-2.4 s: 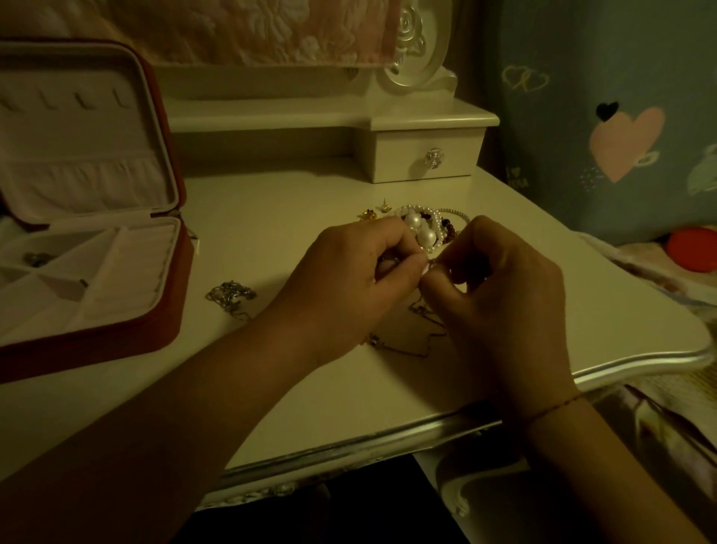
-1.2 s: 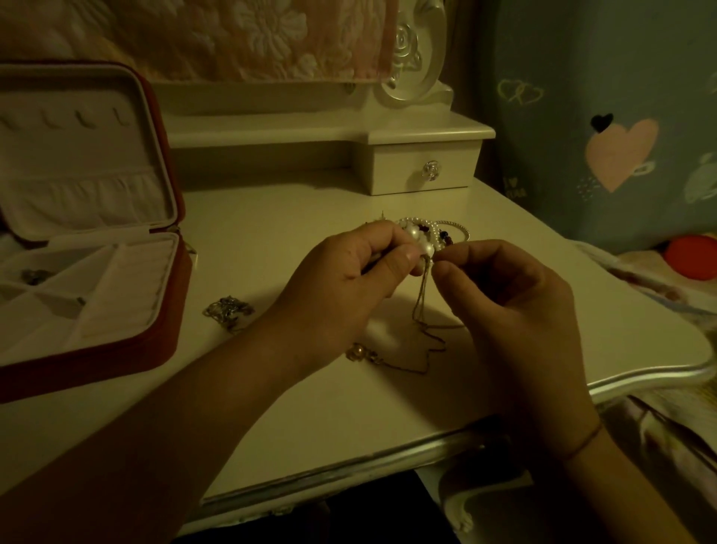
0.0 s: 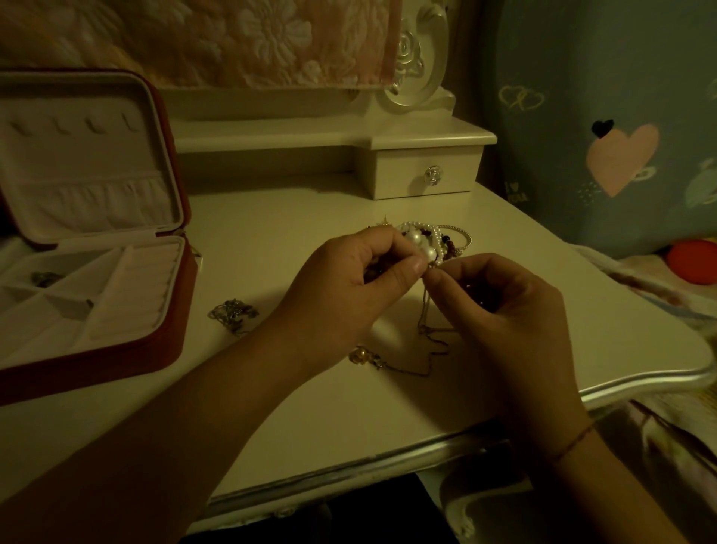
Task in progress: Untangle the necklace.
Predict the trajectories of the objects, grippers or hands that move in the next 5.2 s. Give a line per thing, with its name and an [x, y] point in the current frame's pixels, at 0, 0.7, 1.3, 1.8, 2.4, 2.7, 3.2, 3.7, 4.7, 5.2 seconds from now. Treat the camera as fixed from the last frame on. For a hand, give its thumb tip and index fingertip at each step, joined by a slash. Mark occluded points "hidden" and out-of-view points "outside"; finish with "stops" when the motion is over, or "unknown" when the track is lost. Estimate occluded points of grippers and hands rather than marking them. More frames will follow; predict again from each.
thin chain necklace with bead pendants: [423, 317] [432, 320] [388, 314] [422, 320] [428, 321] [423, 321] [422, 321] [429, 322] [416, 327] [415, 332]
left hand: [427, 257]/[433, 269] [417, 252]/[434, 260] [426, 259]/[435, 261] [429, 262]/[441, 262] [426, 265]/[432, 261] [423, 262]/[434, 253] [417, 246]/[423, 252] [422, 244]/[424, 233] [421, 254]/[414, 250] [418, 261]/[410, 257]
right hand: [425, 270]/[429, 278] [439, 262]/[437, 279] [442, 273]/[425, 293] [434, 278]/[431, 264] [459, 263]/[450, 256] [447, 256]/[443, 255] [452, 256]/[434, 257] [447, 267]/[428, 284] [444, 274]/[425, 290] [432, 276]/[427, 294]

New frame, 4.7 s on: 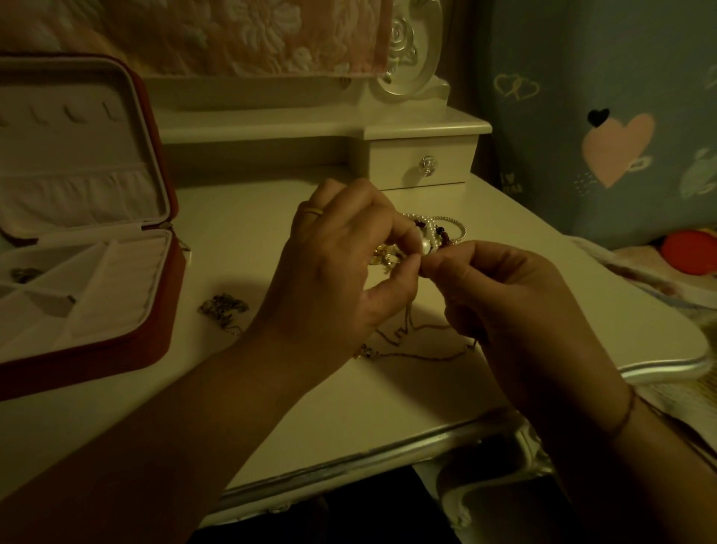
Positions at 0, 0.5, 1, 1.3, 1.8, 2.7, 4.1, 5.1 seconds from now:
left hand: [414, 244]/[406, 240] [410, 252]/[403, 247] [406, 243]/[402, 239] [414, 259]/[410, 252] [399, 239]/[398, 237] [415, 252]/[416, 247] [413, 263]/[415, 262] [416, 263]/[417, 263]
right hand: [437, 265]/[418, 281] [424, 267]/[420, 285] [425, 258]/[422, 274] [431, 252]/[429, 266] [446, 242]/[415, 272] [415, 261]/[413, 270] [413, 252]/[408, 265] [420, 255]/[416, 265]

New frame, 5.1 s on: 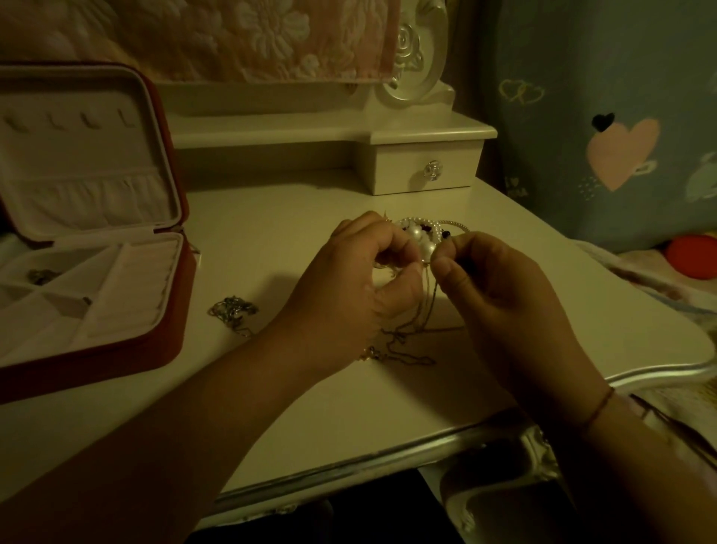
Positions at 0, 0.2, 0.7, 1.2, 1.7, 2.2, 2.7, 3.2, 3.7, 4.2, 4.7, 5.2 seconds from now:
left hand: [425, 267]/[426, 267] [423, 269]/[424, 269] [420, 270]/[421, 268] [419, 262]/[421, 259] [420, 267]/[421, 265] [424, 264]/[423, 262] [436, 256]/[449, 269] [423, 249]/[435, 248] [423, 255]/[434, 252] [423, 257]/[425, 251] [410, 252]/[418, 259] [419, 248]/[432, 257]
right hand: [428, 259]/[424, 269] [425, 263]/[421, 272] [422, 261]/[416, 270] [422, 262]/[417, 269] [423, 258]/[417, 268] [423, 257]/[417, 268] [445, 240]/[436, 243] [440, 245]/[433, 243] [435, 252]/[437, 251] [430, 252]/[430, 252] [426, 253]/[419, 259] [437, 256]/[424, 262]

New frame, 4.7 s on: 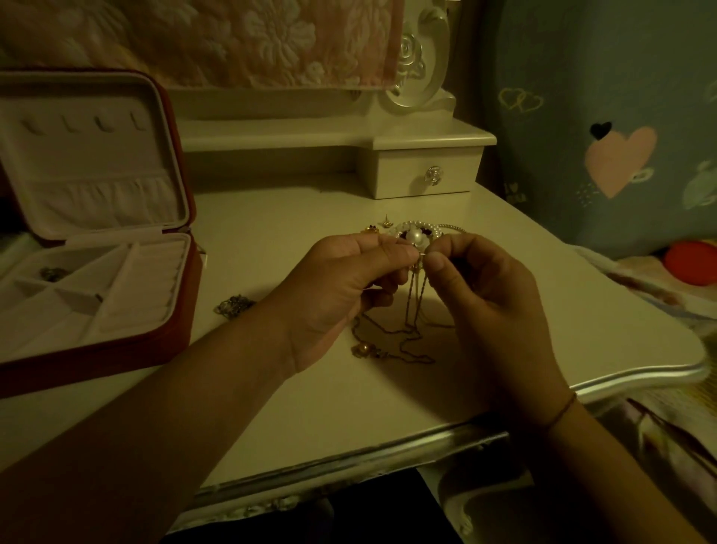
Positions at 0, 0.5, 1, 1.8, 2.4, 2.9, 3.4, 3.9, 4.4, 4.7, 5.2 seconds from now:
left hand: [410, 254]/[418, 261] [419, 250]/[431, 259] [416, 253]/[430, 253] [423, 249]/[422, 247] [429, 251]/[426, 248] [422, 251]/[429, 253] [414, 250]/[431, 253] [428, 251]/[432, 245] [433, 261]/[434, 251] [429, 264]/[434, 254] [424, 255]/[436, 254]
right hand: [426, 255]/[419, 260] [437, 258]/[424, 264] [436, 257]/[442, 250] [441, 260]/[443, 261] [431, 265]/[432, 258] [429, 258]/[439, 236] [433, 257]/[429, 252] [436, 258]/[431, 256] [440, 256]/[436, 254] [443, 254]/[437, 250] [441, 259]/[444, 251]

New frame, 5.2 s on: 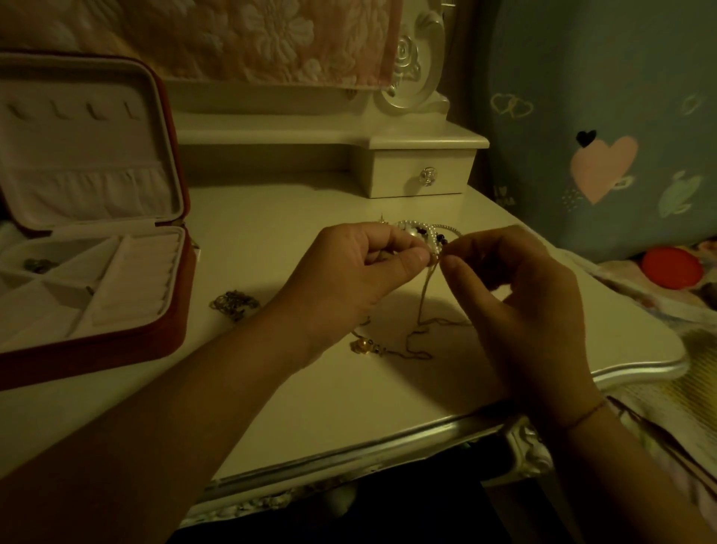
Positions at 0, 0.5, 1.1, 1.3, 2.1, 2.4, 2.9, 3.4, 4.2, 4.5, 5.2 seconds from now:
left hand: [425, 252]/[437, 251] [432, 256]/[440, 255] [428, 258]/[435, 261] [427, 261]/[434, 260] [429, 267]/[429, 270] [428, 264]/[431, 269] [427, 261]/[432, 264] [427, 264]/[431, 263] [426, 267]/[427, 271] [423, 267]/[424, 273] [416, 246]/[423, 247]
right hand: [442, 256]/[445, 249] [434, 260]/[432, 246] [439, 258]/[433, 249] [436, 261]/[434, 252] [428, 270]/[432, 264] [429, 268]/[434, 260] [430, 267]/[434, 253] [433, 268]/[432, 257] [428, 274]/[425, 261] [429, 272]/[428, 264] [435, 256]/[433, 259]

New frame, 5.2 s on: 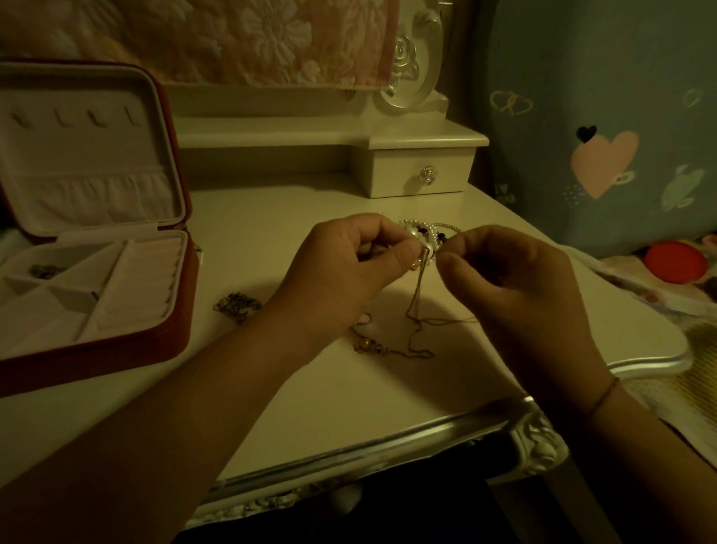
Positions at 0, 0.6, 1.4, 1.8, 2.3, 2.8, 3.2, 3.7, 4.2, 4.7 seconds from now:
thin chain necklace with bead pendants: [413, 311] [414, 313] [421, 318] [422, 316] [425, 318] [419, 319] [415, 326] [415, 318] [421, 318] [410, 316]
left hand: [416, 246]/[423, 247] [422, 251]/[433, 249] [432, 259]/[436, 255] [423, 260]/[433, 261] [416, 244]/[439, 263] [417, 262]/[430, 268] [432, 264]/[441, 269] [419, 261]/[427, 256] [432, 273]/[435, 269] [415, 239]/[426, 228]
right hand: [435, 255]/[433, 258] [428, 252]/[430, 246] [434, 259]/[439, 262] [439, 261]/[438, 266] [446, 257]/[441, 258] [436, 272]/[424, 273] [425, 281]/[417, 285] [432, 286]/[435, 299] [429, 279]/[437, 286] [420, 283]/[397, 272]

